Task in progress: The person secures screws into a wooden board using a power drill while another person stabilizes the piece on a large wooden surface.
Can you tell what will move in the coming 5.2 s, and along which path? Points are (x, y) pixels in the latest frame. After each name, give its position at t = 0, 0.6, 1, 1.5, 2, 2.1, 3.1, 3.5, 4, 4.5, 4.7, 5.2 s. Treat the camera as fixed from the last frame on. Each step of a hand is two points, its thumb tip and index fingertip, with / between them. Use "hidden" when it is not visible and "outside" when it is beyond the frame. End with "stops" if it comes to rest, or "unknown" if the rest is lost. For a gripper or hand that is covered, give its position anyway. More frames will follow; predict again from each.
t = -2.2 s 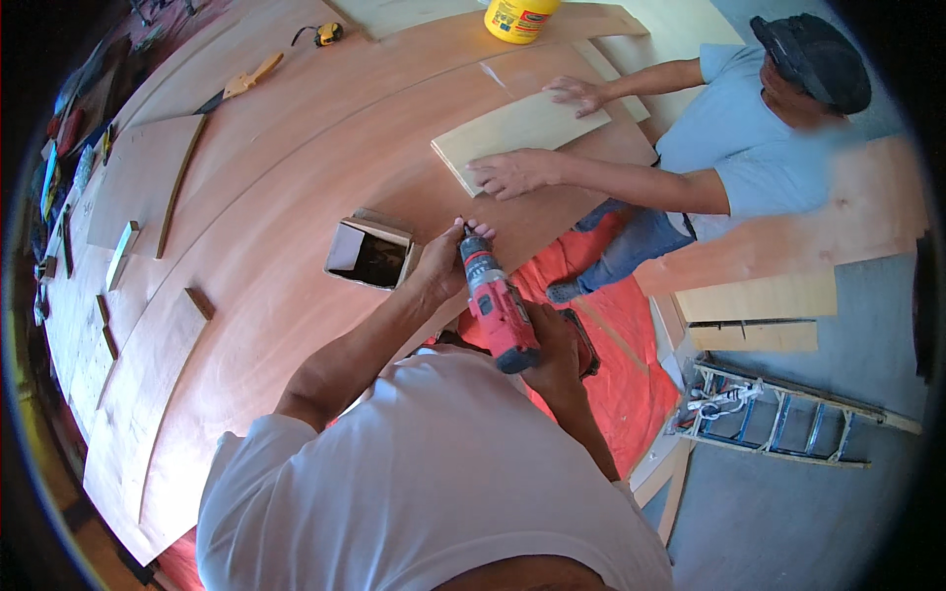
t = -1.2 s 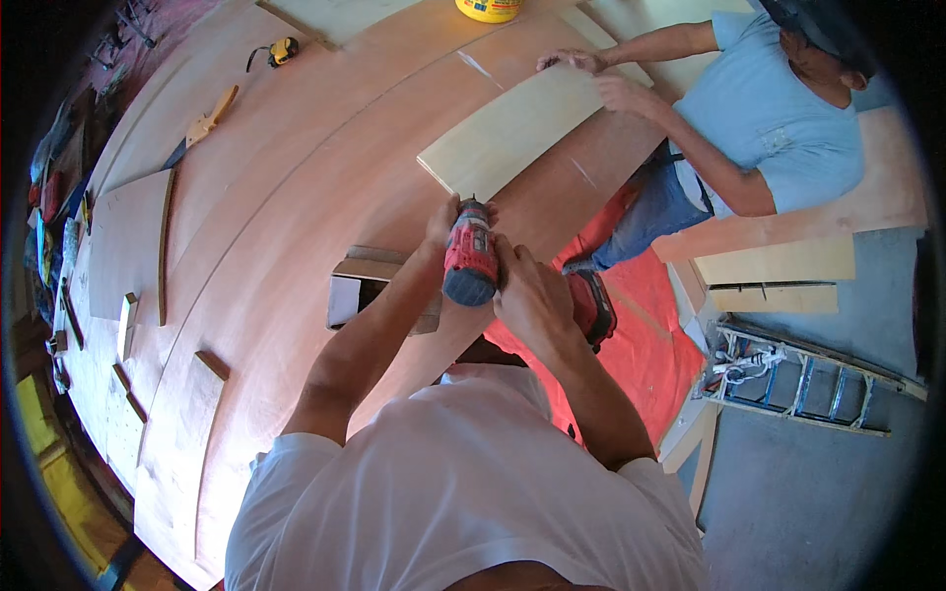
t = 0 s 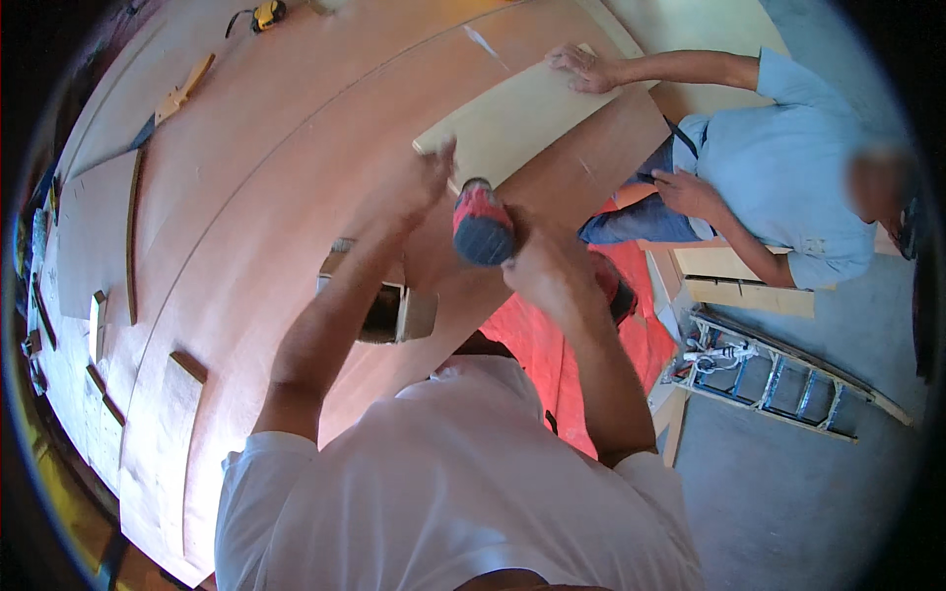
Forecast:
red cordless drill: (482, 225) (480, 232) (474, 203) (476, 198) (477, 196) (477, 197) (477, 198) (477, 197) (477, 199) (527, 260) (556, 298) (573, 309)
left hand: (452, 129)/(462, 143) (507, 213)/(491, 212) (489, 217)/(491, 224) (504, 220)/(505, 223) (516, 218)/(519, 219) (513, 219)/(515, 219) (510, 221)/(505, 216) (511, 216)/(512, 217) (503, 221)/(503, 217) (426, 201)/(426, 189) (450, 210)/(453, 187) (445, 204)/(442, 191)
right hand: (508, 245)/(515, 215) (504, 243)/(515, 236) (496, 257)/(508, 236) (488, 265)/(507, 229) (494, 258)/(514, 218) (491, 257)/(512, 221) (500, 251)/(516, 207) (506, 251)/(515, 209) (513, 241)/(518, 207) (534, 286)/(542, 237) (559, 327)/(564, 284) (566, 343)/(589, 323)

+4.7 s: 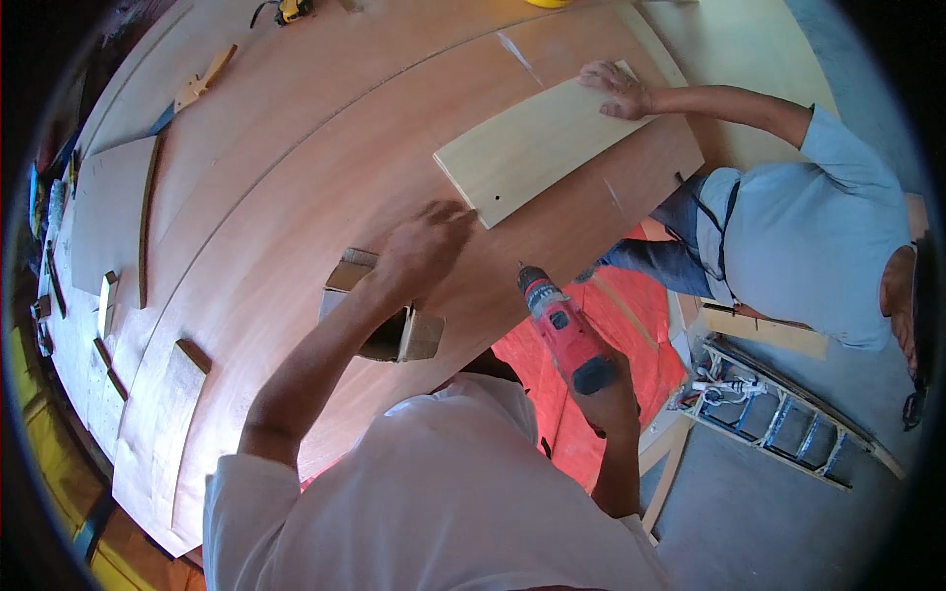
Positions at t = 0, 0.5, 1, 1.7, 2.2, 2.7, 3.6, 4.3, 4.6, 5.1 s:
red cordless drill: (565, 334) (582, 341) (559, 340) (520, 366) (642, 338) (713, 259) (732, 142) (709, 102) (700, 107) (651, 50)
small black screw: hidden hidden hidden hidden (490, 253) (625, 212) (668, 111) (650, 121) (623, 119) (586, 86)
left hand: (465, 232)/(470, 208) (461, 222)/(460, 208) (364, 299)/(366, 295) (371, 296)/(377, 287) (488, 250)/(495, 245) (623, 211)/(620, 210) (657, 102)/(663, 103) (644, 126)/(646, 120) (620, 118)/(621, 108) (587, 83)/(587, 68)
right hand: (564, 364)/(574, 320) (570, 376)/(596, 356) (563, 367)/(569, 331) (523, 397)/(527, 359) (649, 365)/(644, 316) (715, 281)/(715, 261) (734, 161)/(725, 140) (715, 122)/(706, 116) (711, 123)/(699, 112) (667, 70)/(656, 63)

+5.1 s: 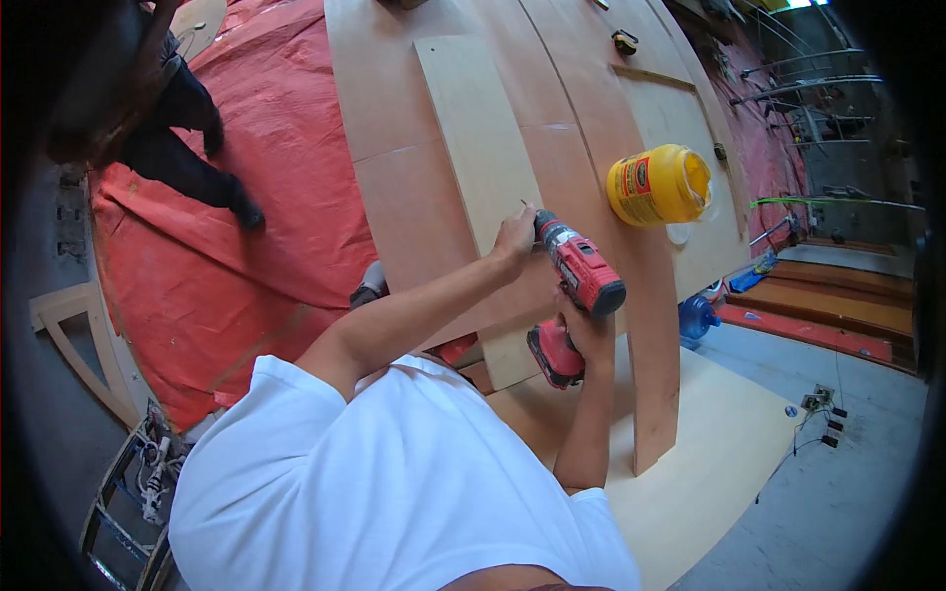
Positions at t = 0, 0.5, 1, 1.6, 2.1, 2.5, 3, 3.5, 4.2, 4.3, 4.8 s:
red cordless drill: (579, 269) (574, 291) (569, 284) (564, 283) (567, 280) (537, 276) (468, 232) (457, 203) (582, 19) (575, 14) (546, 18)
small black screw: (525, 204) (514, 227) (515, 218) (512, 212) (512, 217) (470, 215) (416, 184) (399, 184) (470, 130) (479, 124) (516, 100)
left hand: (529, 200)/(546, 216) (524, 226)/(535, 241) (523, 219)/(531, 239) (521, 215)/(528, 234) (513, 218)/(511, 228) (468, 216)/(468, 207) (414, 188)/(422, 180) (398, 183)/(404, 177) (532, 84)/(530, 81) (536, 84)/(534, 82) (520, 95)/(519, 95)
right hand: (555, 292)/(561, 289) (549, 315)/(556, 312) (547, 309)/(555, 305) (544, 304)/(551, 300) (547, 304)/(553, 297) (518, 302)/(521, 287) (443, 252)/(466, 226) (441, 226)/(461, 205) (591, 39)/(617, 29) (587, 33)/(606, 26) (557, 38)/(567, 30)

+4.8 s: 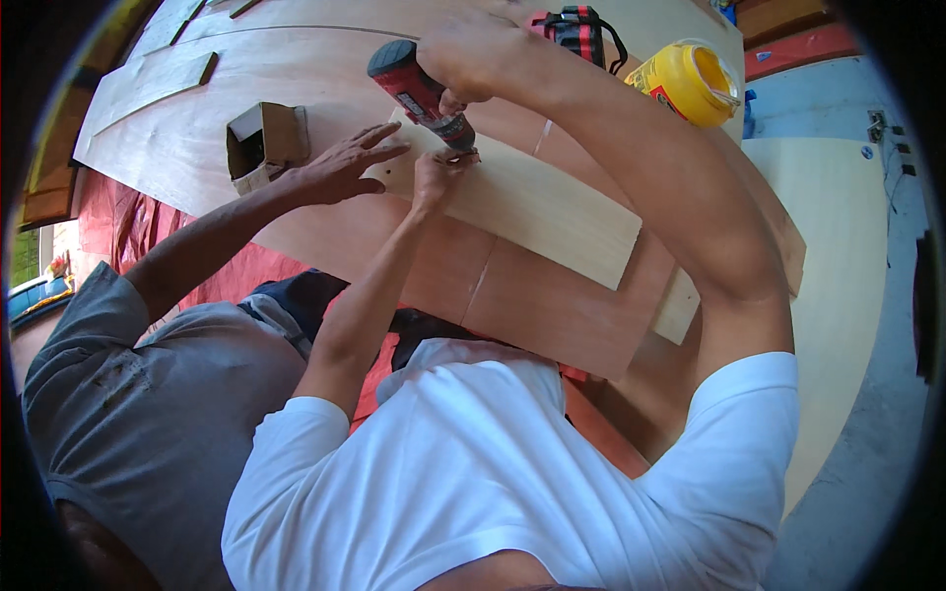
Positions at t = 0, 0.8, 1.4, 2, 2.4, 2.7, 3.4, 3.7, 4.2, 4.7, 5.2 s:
red cordless drill: (420, 95) (424, 100) (461, 94) (453, 96) (454, 94) (451, 97) (451, 101) (454, 103) (457, 107) (459, 108) (630, 145)
left hand: (473, 155)/(469, 150) (402, 126)/(412, 118) (439, 50)/(434, 50) (417, 56)/(418, 55) unknown
right hand: (465, 110)/(454, 76) (478, 81)/(456, 62) (507, 84)/(481, 53) (498, 86)/(473, 61) (495, 82)/(476, 60) (492, 83)/(471, 60) (491, 84)/(471, 66) (493, 87)/(469, 69) (489, 89)/(469, 71) (484, 88)/(470, 75) (635, 168)/(648, 134)

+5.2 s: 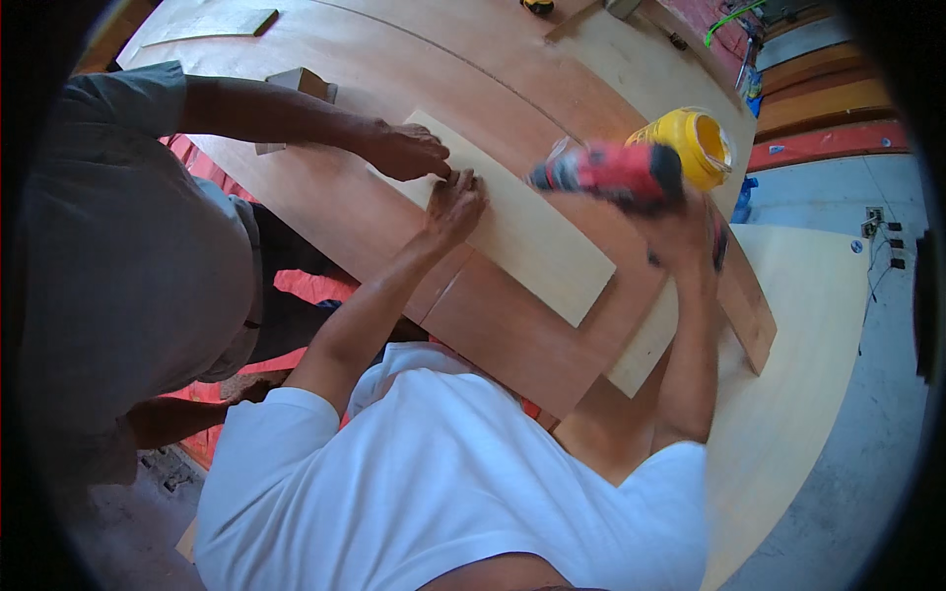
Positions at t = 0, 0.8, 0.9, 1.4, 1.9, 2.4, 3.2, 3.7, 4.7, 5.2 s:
red cordless drill: (618, 173) (631, 395) (633, 401) (633, 411) (634, 402) (644, 398) (642, 373) (638, 367) (516, 370) (499, 361)
small cardboard screw box: (299, 92) (305, 138) (306, 144) (311, 171) (362, 219) (575, 287) (558, 289) stops
left hand: (481, 197)/(479, 175) (346, 159)/(343, 153) (382, 147)/(377, 142) (362, 141)/(347, 144) (381, 241)/(369, 240) (559, 319)/(559, 312) (559, 286)/(558, 274) (559, 286)/(556, 281) (440, 304)/(448, 306) (414, 305)/(423, 306)
right hand: (618, 195)/(637, 166) (618, 406)/(635, 395) (619, 411)/(634, 400) (615, 420)/(628, 412) (614, 415)/(627, 410) (623, 404)/(632, 403) (623, 385)/(629, 378) (622, 378)/(630, 372) (510, 390)/(518, 371) (498, 382)/(507, 363)

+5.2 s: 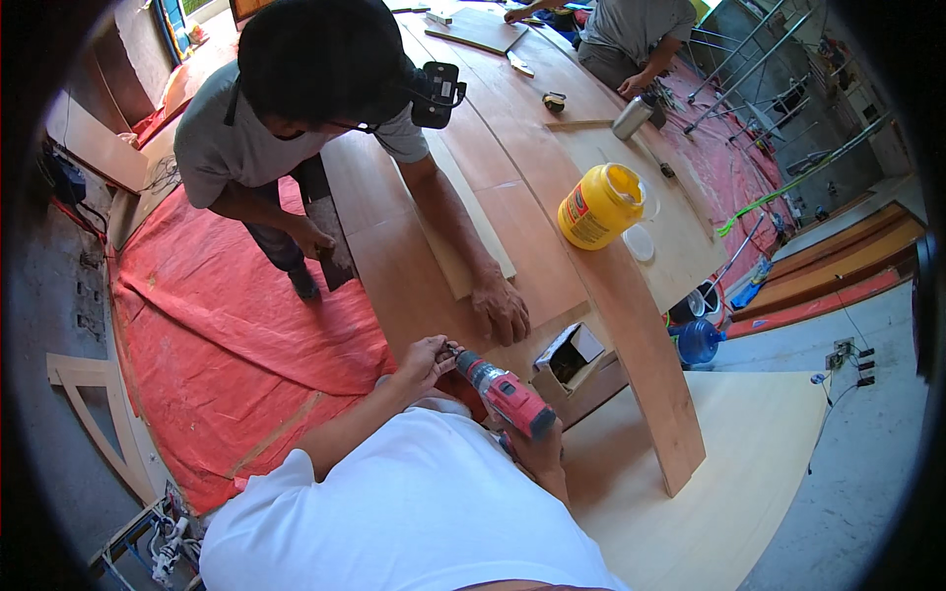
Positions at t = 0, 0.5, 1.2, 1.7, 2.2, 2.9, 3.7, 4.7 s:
red cordless drill: (508, 396) (500, 399) (496, 403) (502, 369) (506, 366) (514, 345) (505, 319) (497, 307)
small black screw: (446, 346) (447, 341) (440, 349) (452, 331) (465, 312) (469, 300) (463, 285) (458, 281)
left hand: (438, 331)/(446, 334) (440, 327)/(449, 331) (430, 339)/(441, 339) (454, 314)/(466, 320) (469, 309)/(477, 316) (475, 300)/(489, 309) (468, 284)/(485, 291) (534, 305)/(531, 304)
right hand: (501, 417)/(514, 401) (509, 411)/(513, 401) (504, 414)/(509, 386) (490, 390)/(502, 369) (493, 387)/(510, 356) (500, 363)/(513, 335) (493, 338)/(505, 312) (507, 343)/(518, 318)

